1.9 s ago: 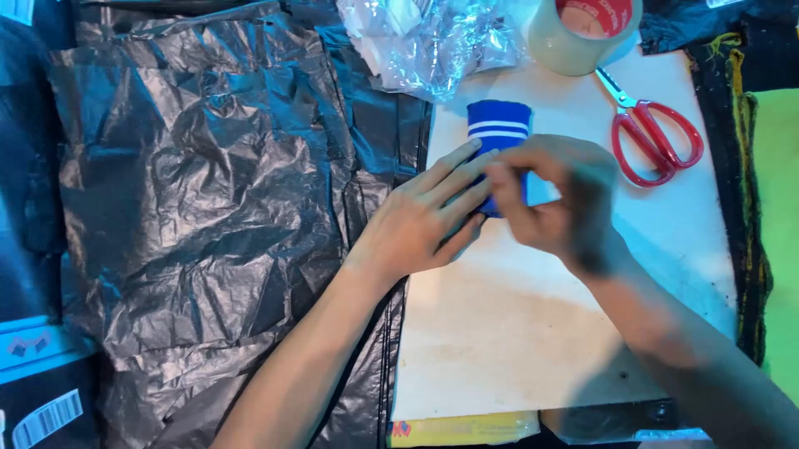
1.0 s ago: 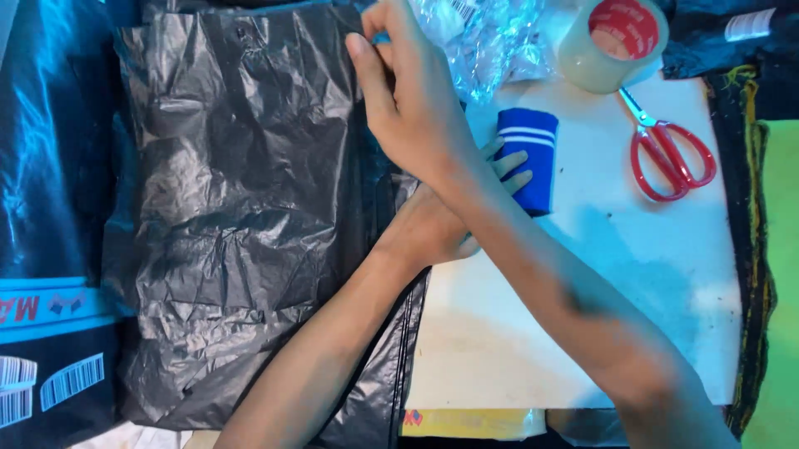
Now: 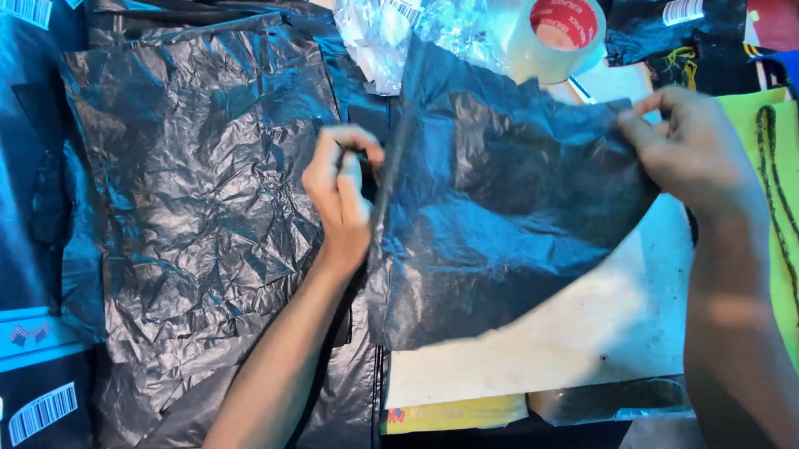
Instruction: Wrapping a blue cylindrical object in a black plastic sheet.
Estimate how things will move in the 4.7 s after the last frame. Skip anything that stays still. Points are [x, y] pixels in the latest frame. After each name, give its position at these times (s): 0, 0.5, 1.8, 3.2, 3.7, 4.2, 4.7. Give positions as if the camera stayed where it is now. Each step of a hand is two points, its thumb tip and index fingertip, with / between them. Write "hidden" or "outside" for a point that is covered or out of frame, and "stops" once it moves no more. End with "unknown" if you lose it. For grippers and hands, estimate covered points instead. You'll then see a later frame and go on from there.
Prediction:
blue fabric roll with white stripes: hidden hidden [660, 87] [681, 95] stops
small black plastic sheet: [499, 200] [479, 211] [491, 205] [518, 206] [525, 232] stops
left hand: [347, 156]/[375, 155] [376, 159]/[377, 138] [401, 166]/[405, 146] [447, 173]/[444, 158] [485, 253]/[451, 139] [481, 272]/[448, 136] [481, 270]/[449, 136]
right hand: [621, 116]/[627, 126] [544, 154]/[523, 134] [586, 120]/[600, 103] [592, 167]/[630, 120] [413, 217]/[434, 129] [526, 161]/[553, 94] [516, 172]/[529, 112]

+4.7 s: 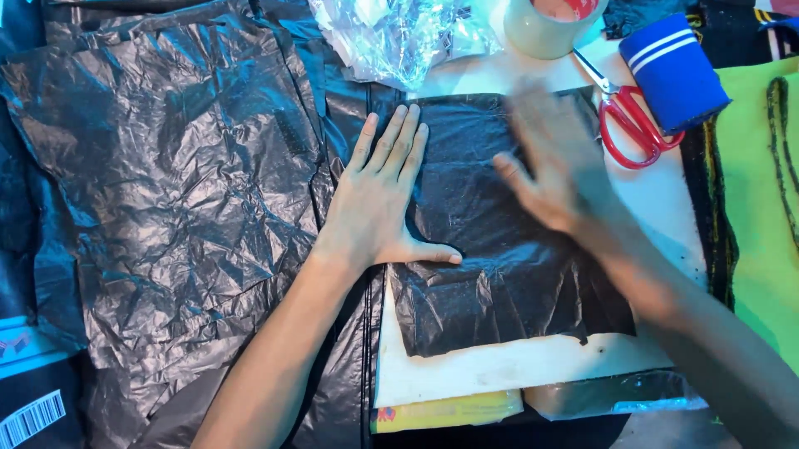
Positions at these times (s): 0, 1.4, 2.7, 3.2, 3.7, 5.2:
blue fabric roll with white stripes: [674, 72] [674, 72] [668, 65] [658, 73] [541, 98] [495, 183]
small black plastic sheet: [507, 224] [517, 195] [504, 210] [504, 210] [504, 210] [506, 221]
left hand: [463, 265]/[425, 123] [440, 189]/[422, 153] [455, 213]/[449, 132] [463, 208]/[446, 139] [419, 174]/[417, 134] [385, 159]/[389, 122]
right hand: [498, 160]/[510, 93] [452, 180]/[492, 108] [656, 71]/[734, 33] [628, 84]/[676, 69] [550, 110]/[579, 47] [517, 146]/[533, 119]

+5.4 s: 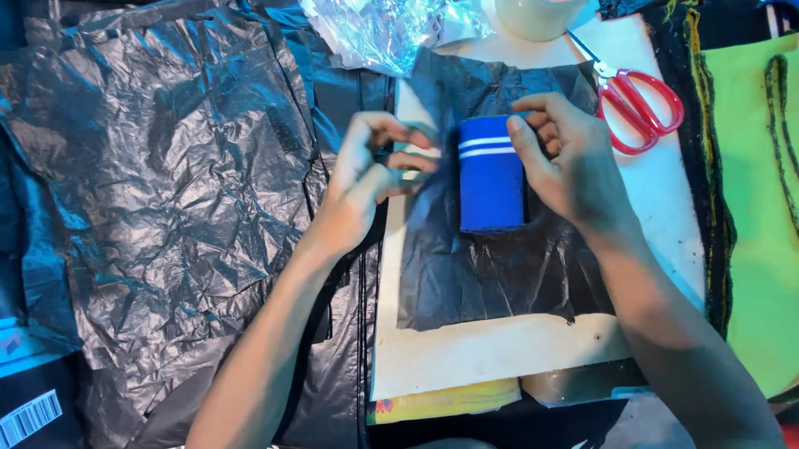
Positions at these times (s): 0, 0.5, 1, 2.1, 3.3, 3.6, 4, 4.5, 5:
small black plastic sheet: [506, 212] [523, 192] [535, 195] [520, 192] [522, 199] [517, 199] [526, 198] [519, 198] [524, 206]
left hand: [393, 167]/[406, 136] [490, 232]/[492, 193] [516, 226]/[530, 170] [520, 233]/[520, 165] [518, 197]/[518, 164] [517, 197]/[515, 166] [515, 194]/[515, 167] [511, 194]/[512, 166] [503, 200]/[505, 170]
right hand: [511, 128]/[513, 110] [508, 138]/[521, 153] [525, 151]/[538, 148] [517, 211]/[538, 187] [535, 278]/[534, 208] [554, 283]/[570, 212] [506, 349]/[491, 329] [556, 188]/[570, 178] [553, 164]/[566, 170]

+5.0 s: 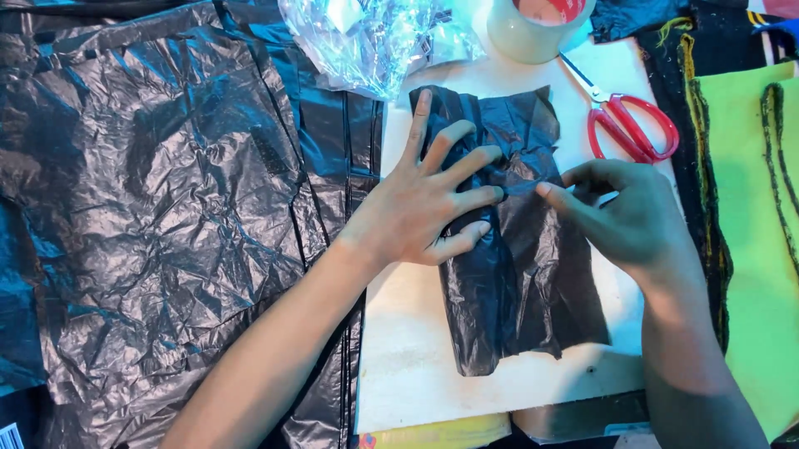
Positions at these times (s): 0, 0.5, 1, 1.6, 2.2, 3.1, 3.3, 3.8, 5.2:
small black plastic sheet: [514, 231] [511, 227] [499, 227] [497, 229] [495, 231] [510, 240] stops
right hand: [543, 191]/[557, 196] [527, 202]/[539, 149] [512, 267]/[512, 225] [478, 256]/[490, 215] [469, 261]/[492, 220] [460, 91]/[468, 68] [447, 86]/[446, 80] [441, 82]/[437, 87] [446, 93]/[446, 90]

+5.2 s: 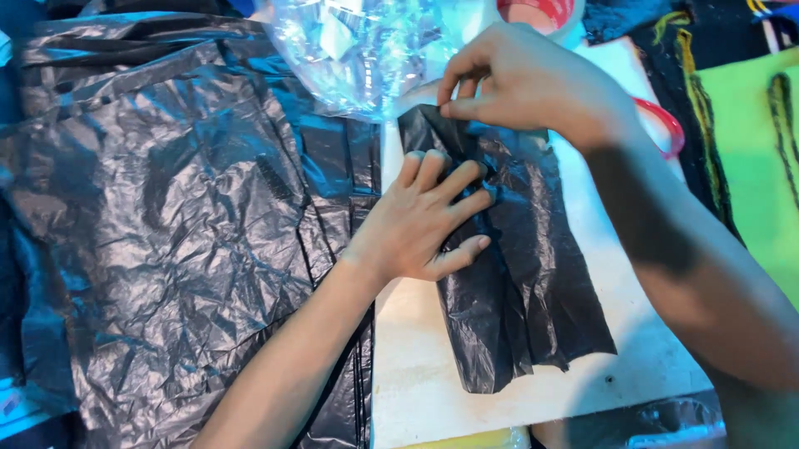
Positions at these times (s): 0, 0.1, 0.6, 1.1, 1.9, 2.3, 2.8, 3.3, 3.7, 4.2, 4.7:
small black plastic sheet: [512, 247] [509, 246] [509, 246] [505, 242] [480, 185] [475, 183] [470, 190] [461, 191] [466, 190] [458, 184] [459, 182]
left hand: [489, 242]/[482, 199] [488, 241]/[482, 200] [489, 243]/[476, 205] [427, 174]/[399, 145] [474, 187]/[428, 138] [465, 194]/[449, 137] [462, 189]/[459, 155] [464, 185]/[458, 142] [477, 206]/[465, 148] [465, 191]/[454, 149] [450, 176]/[448, 161]
right hand: [441, 109]/[440, 106] [452, 104]/[443, 104] [469, 100]/[482, 95] [449, 187]/[475, 188] [470, 130]/[472, 128] [483, 114]/[487, 119] [470, 130]/[475, 118] [448, 163]/[462, 123] [450, 161]/[454, 142] [463, 184]/[460, 147] [468, 197]/[453, 160]

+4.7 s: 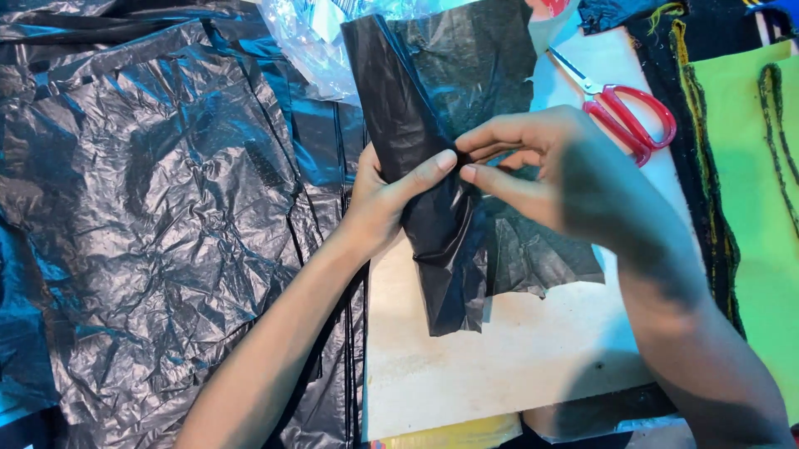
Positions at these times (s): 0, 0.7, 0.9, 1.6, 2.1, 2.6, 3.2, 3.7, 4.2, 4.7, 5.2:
small black plastic sheet: [456, 168] [445, 175] [444, 169] [438, 161] [434, 149] [444, 153] [473, 140] [463, 145] [454, 145] [428, 142] [412, 139]
left hand: [446, 162]/[444, 147] [436, 145]/[432, 126] [452, 171]/[444, 132] [459, 171]/[442, 132] [430, 158]/[429, 127] [453, 171]/[443, 140] [460, 170]/[460, 139] [460, 176]/[446, 139] [469, 191]/[468, 168] [430, 157]/[428, 130] [395, 138]/[415, 139]
right hand: [464, 184]/[449, 146] [468, 172]/[475, 122] [470, 176]/[496, 130] [460, 208]/[454, 162] [482, 215]/[487, 158] [452, 218]/[471, 176] [469, 203]/[499, 158] [480, 188]/[477, 154] [463, 209]/[476, 166] [472, 210]/[463, 187] [485, 192]/[484, 183]

